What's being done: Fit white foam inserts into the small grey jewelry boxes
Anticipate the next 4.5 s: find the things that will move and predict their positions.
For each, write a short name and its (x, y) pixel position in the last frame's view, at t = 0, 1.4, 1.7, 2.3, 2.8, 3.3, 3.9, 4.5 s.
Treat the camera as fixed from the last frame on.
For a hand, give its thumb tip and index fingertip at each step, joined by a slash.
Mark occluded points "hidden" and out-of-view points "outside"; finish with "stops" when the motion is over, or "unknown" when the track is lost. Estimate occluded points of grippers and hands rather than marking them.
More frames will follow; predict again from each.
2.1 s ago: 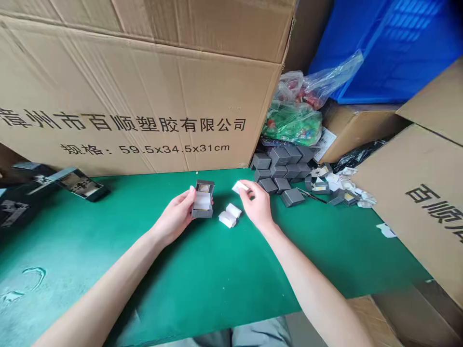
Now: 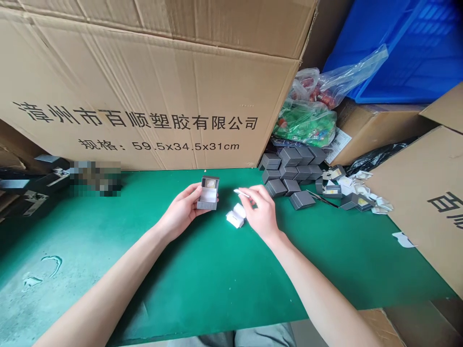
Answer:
right hand: (244, 195)/(236, 191) (252, 190)/(245, 192) (251, 193)/(241, 194) (244, 196)/(235, 193) (246, 193)/(239, 192) (249, 192)/(239, 189) (248, 192)/(240, 186) (253, 189)/(245, 185)

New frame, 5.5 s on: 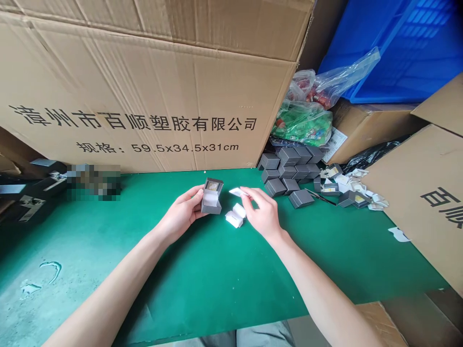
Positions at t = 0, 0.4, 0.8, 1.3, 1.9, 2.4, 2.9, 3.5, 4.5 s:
small grey hinged jewelry box: (212, 197) (214, 197) (220, 203) (223, 206) (223, 208) (225, 212) (224, 216) (207, 196) (204, 192)
thin white lid pad: (237, 192) (227, 197) (221, 199) (223, 200) (224, 201) (229, 203) (220, 195) (211, 187) (204, 184)
left hand: (205, 191)/(212, 187) (208, 190)/(215, 187) (215, 196)/(224, 192) (216, 198)/(225, 193) (218, 200)/(227, 195) (218, 203)/(230, 202) (219, 205)/(229, 207) (201, 189)/(210, 189) (196, 186)/(205, 182)
right hand: (246, 195)/(237, 190) (239, 203)/(230, 196) (235, 206)/(226, 202) (234, 205)/(227, 202) (235, 203)/(228, 201) (233, 202)/(233, 189) (230, 203)/(228, 194) (247, 193)/(240, 184) (253, 213)/(236, 205)

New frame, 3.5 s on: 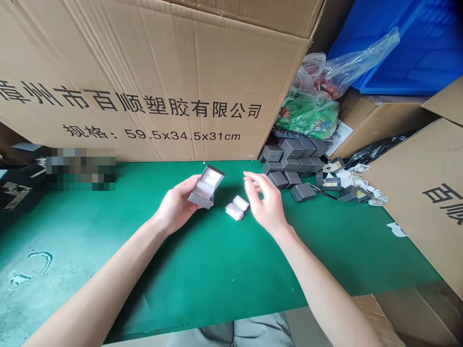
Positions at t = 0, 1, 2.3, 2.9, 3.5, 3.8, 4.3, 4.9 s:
small grey hinged jewelry box: (206, 187) (202, 183) (211, 186) (219, 194) stops
thick white slotted foam insert: (237, 208) (237, 208) (236, 200) (237, 202) (237, 203) (240, 201) (231, 200) (224, 197)
left hand: (200, 179)/(209, 179) (194, 176)/(205, 172) (204, 175)/(213, 178) (214, 183)/(222, 191) (215, 184)/(227, 191) (214, 182)/(224, 191) (217, 187)/(224, 194) (217, 187)/(226, 191)
right hand: (249, 185)/(241, 175) (253, 206)/(237, 197) (237, 203)/(229, 196) (236, 207)/(226, 188) (236, 208)/(226, 188) (239, 209)/(230, 193) (232, 207)/(224, 195) (229, 208)/(220, 192)

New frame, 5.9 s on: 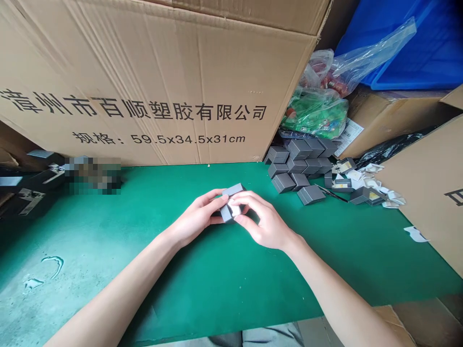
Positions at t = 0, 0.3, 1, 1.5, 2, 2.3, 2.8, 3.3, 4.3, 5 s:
small grey hinged jewelry box: (229, 203) (229, 201) (229, 198) (229, 195) (229, 196) (228, 194) (224, 193) (227, 193) (231, 195) (233, 198)
left hand: (229, 195)/(235, 194) (229, 195)/(234, 195) (225, 204)/(231, 194) (227, 202)/(234, 187) (229, 204)/(231, 185) (228, 201)/(231, 185) (232, 204)/(228, 183) (232, 204)/(229, 183) (232, 206)/(233, 186) (236, 210)/(236, 188)
right hand: (237, 216)/(229, 207) (236, 214)/(228, 206) (235, 216)/(224, 212) (237, 212)/(224, 205) (237, 212)/(225, 205) (238, 209)/(225, 202) (241, 204)/(232, 201) (242, 204)/(237, 201) (230, 218)/(228, 194) (237, 211)/(231, 202)

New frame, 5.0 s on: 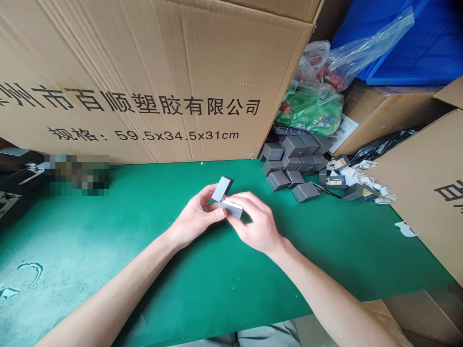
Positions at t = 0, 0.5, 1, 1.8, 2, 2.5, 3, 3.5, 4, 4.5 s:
small grey hinged jewelry box: (226, 198) (226, 199) (230, 202) (215, 193) (216, 194) (219, 190) (215, 192) (222, 204) (234, 207) (232, 207)
thick white slotted foam insert: (232, 203) (233, 206) (229, 202) (224, 197) (224, 198) (228, 196) (224, 201) (224, 213) (231, 215) (226, 212)
left hand: (228, 210)/(229, 187) (228, 215)/(231, 188) (230, 218)/(233, 188) (224, 209)/(212, 186) (225, 210)/(213, 186) (224, 194)/(227, 190) (222, 193)/(226, 195) (228, 206)/(230, 199) (237, 211)/(237, 210) (233, 202)/(234, 196)
right hand: (229, 211)/(222, 201) (229, 215)/(224, 208) (227, 216)/(229, 214) (231, 195)/(224, 194) (227, 202)/(223, 197) (224, 206)/(229, 198) (236, 193)/(234, 198) (234, 200)/(238, 186) (238, 197)/(238, 194) (238, 203)/(233, 191)

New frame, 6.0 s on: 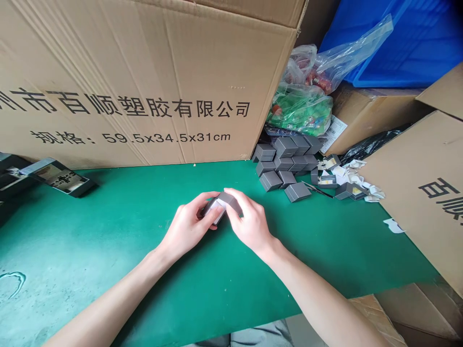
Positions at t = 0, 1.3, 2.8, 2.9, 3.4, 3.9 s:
small grey hinged jewelry box: (223, 207) (223, 197) (228, 199) (227, 199) (233, 211) (234, 209)
thick white slotted foam insert: (217, 212) (220, 203) (228, 204) (228, 205) (231, 215) (233, 214)
left hand: (224, 209)/(221, 198) (226, 209)/(217, 200) (229, 213)/(222, 200) (229, 213)/(223, 201) (233, 224)/(228, 209) (233, 225)/(229, 211)
right hand: (230, 205)/(223, 190) (233, 201)/(228, 197) (238, 196)/(231, 182) (237, 196)/(231, 183) (235, 199)/(225, 186) (236, 197)/(227, 187)

